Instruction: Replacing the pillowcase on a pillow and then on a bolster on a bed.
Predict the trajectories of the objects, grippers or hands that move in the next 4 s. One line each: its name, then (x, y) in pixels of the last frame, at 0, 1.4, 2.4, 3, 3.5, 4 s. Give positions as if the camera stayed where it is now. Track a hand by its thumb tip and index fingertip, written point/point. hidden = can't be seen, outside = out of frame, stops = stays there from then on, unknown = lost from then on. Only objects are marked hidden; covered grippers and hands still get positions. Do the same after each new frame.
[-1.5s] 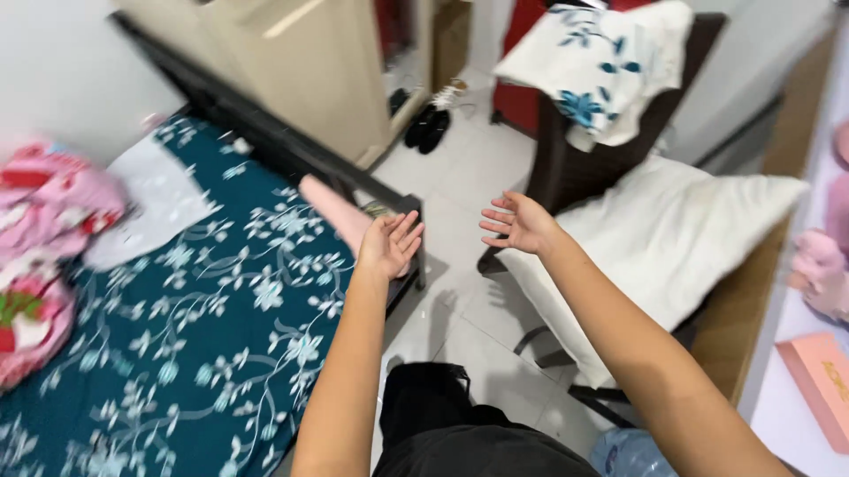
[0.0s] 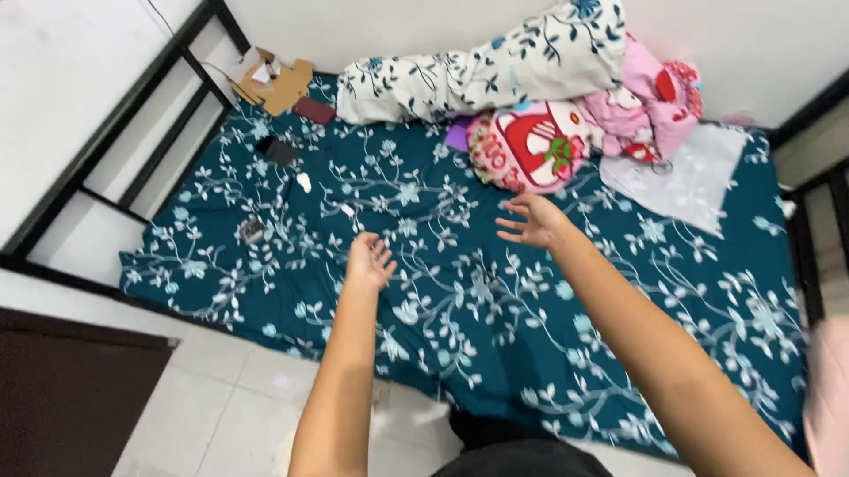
white bolster: (484, 77) (473, 68) (478, 70) (453, 97) (435, 153) (440, 167)
white bolster case with teal floral print: (484, 77) (473, 68) (461, 71) (437, 89) (411, 130) (400, 137)
left hand: (378, 238)/(383, 237) (462, 130)/(451, 132) (492, 121)/(487, 128) (479, 162)/(482, 156) (447, 176)/(449, 176) (437, 178)/(440, 171)
right hand: (516, 205)/(514, 202) (583, 60)/(632, 53) (530, 122)/(536, 123) (491, 166)/(489, 141) (471, 222)/(504, 194) (459, 210)/(481, 196)

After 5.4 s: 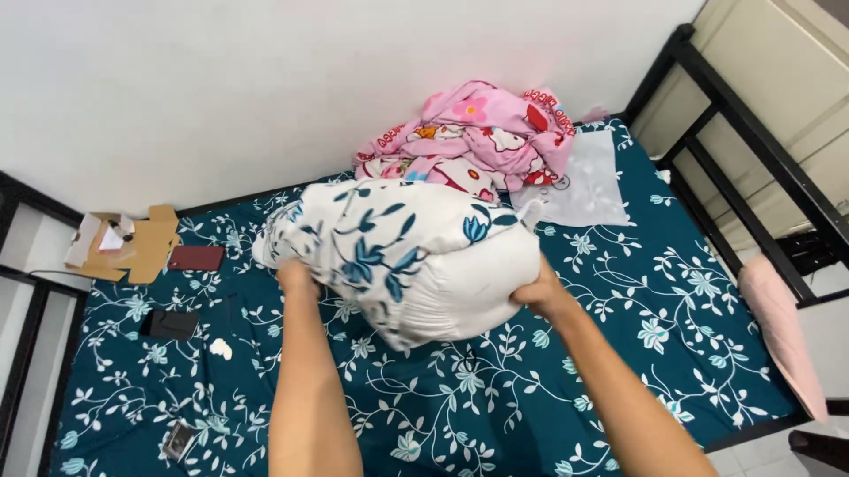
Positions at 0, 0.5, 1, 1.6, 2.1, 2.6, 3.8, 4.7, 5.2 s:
white bolster: (444, 278) (421, 280) (421, 269) (425, 252) (405, 280) (401, 280) (334, 165) (214, 241) (340, 278)
white bolster case with teal floral print: (371, 238) (329, 252) (339, 259) (330, 253) (325, 258) (313, 226) (338, 184) (379, 207) (455, 272)
left hand: (291, 250)/(296, 247) (408, 239)/(395, 237) (359, 284)/(357, 289) (373, 250)/(373, 243) (368, 255)/(377, 246) (323, 236)/(325, 233) (219, 13)/(161, 11) (111, 275)/(111, 230) (302, 292)/(276, 252)
right hand: (520, 295)/(500, 241) (462, 261)/(451, 247) (477, 251)/(458, 232) (482, 221)/(478, 205) (417, 288)/(432, 259) (457, 331)/(471, 315) (426, 226)/(393, 273) (560, 161)/(543, 159) (392, 212)/(396, 197)

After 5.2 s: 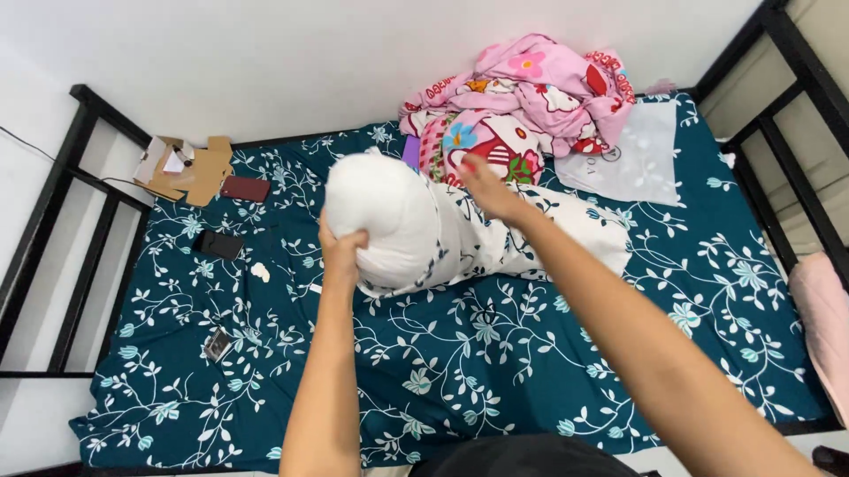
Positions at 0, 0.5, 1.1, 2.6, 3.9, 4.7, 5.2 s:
white bolster: (398, 228) (412, 241) (416, 219) (452, 272) (517, 250) (443, 265) (479, 293)
white bolster case with teal floral print: (511, 238) (528, 233) (531, 254) (553, 221) (597, 135) (605, 164) (523, 192)
left hand: (361, 235)/(340, 194) (372, 268)/(358, 214) (337, 229)/(329, 208) (497, 303)/(467, 233) (512, 264)/(526, 259) (478, 218)/(464, 196) (487, 223)/(479, 208)
right hand: (456, 169)/(461, 155) (422, 183)/(418, 173) (516, 230)/(510, 214) (501, 219)/(500, 215) (631, 149)/(657, 142) (500, 183)/(482, 146) (495, 231)/(526, 210)

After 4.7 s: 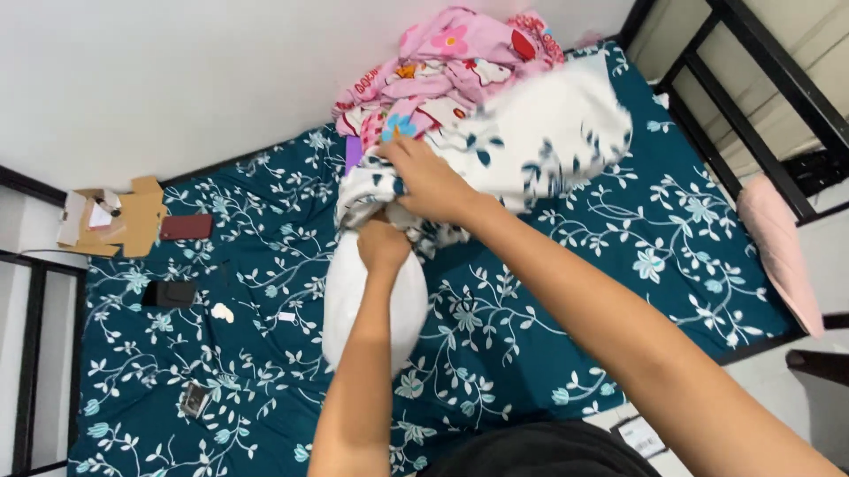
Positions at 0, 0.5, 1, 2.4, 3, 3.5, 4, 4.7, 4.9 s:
white bolster: (378, 278) (417, 300) (451, 299) (427, 244) (450, 307) (431, 303) (422, 311) (415, 313) (428, 321)
white bolster case with teal floral print: (497, 152) (439, 190) (470, 128) (533, 198) (548, 221) (511, 239) (503, 211) (464, 172) (495, 174)
left hand: (403, 224)/(386, 203) (409, 229)/(402, 214) (465, 276)/(464, 250) (433, 277)/(393, 248) (461, 279)/(411, 245) (468, 263)/(437, 218) (437, 279)/(389, 225) (371, 283)/(351, 227) (364, 316)/(359, 268)
right hand: (401, 190)/(371, 157) (417, 235)/(444, 208) (524, 148)/(534, 143) (503, 156)/(486, 159) (483, 242)/(486, 260) (492, 211)/(501, 215) (574, 136)/(584, 143) (538, 192)/(519, 187) (606, 142)/(590, 127)

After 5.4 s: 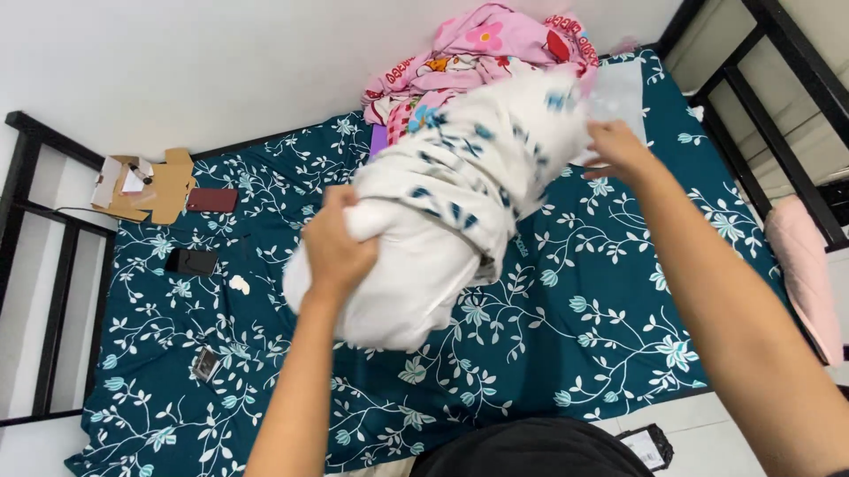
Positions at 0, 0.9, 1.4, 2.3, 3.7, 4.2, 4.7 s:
white bolster: (405, 258) (391, 325) (425, 310) (451, 290) (448, 320) (448, 320) (412, 309)
white bolster case with teal floral print: (478, 159) (468, 241) (504, 212) (456, 133) (482, 165) (494, 155) (499, 230)
left hand: (372, 224)/(356, 200) (421, 321)/(427, 310) (394, 335)/(392, 317) (440, 226)/(421, 200) (431, 302)/(432, 289) (440, 285)/(436, 278) (407, 250)/(407, 236)
right hand: (586, 124)/(584, 132) (444, 283)/(446, 261) (499, 175)/(506, 165) (483, 193)/(541, 156) (562, 84)/(560, 99) (579, 53)/(580, 61) (466, 173)/(476, 176)

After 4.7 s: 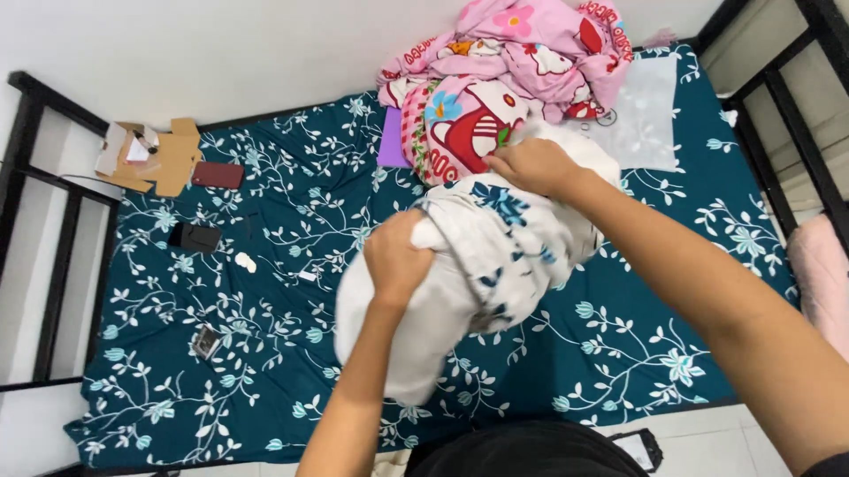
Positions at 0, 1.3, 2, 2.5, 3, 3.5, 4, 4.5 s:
white bolster: (424, 298) (358, 256) (358, 257) (388, 277) (409, 273) (394, 296) (381, 283) (390, 255)
white bolster case with teal floral print: (517, 225) (484, 192) (510, 170) (499, 196) (512, 154) (493, 214) (495, 216) (531, 150)
left hand: (423, 239)/(425, 225) (346, 237)/(353, 223) (303, 241)/(303, 237) (369, 261)/(373, 242) (375, 298)/(389, 278) (380, 286)/(386, 270) (331, 292)/(346, 275) (304, 288)/(325, 261)
right hand: (487, 164)/(496, 169) (475, 226)/(507, 160) (621, 135)/(616, 141) (452, 256)/(433, 261) (526, 187)/(513, 173) (494, 205)/(497, 222) (565, 159)/(555, 171) (646, 49)/(630, 66)

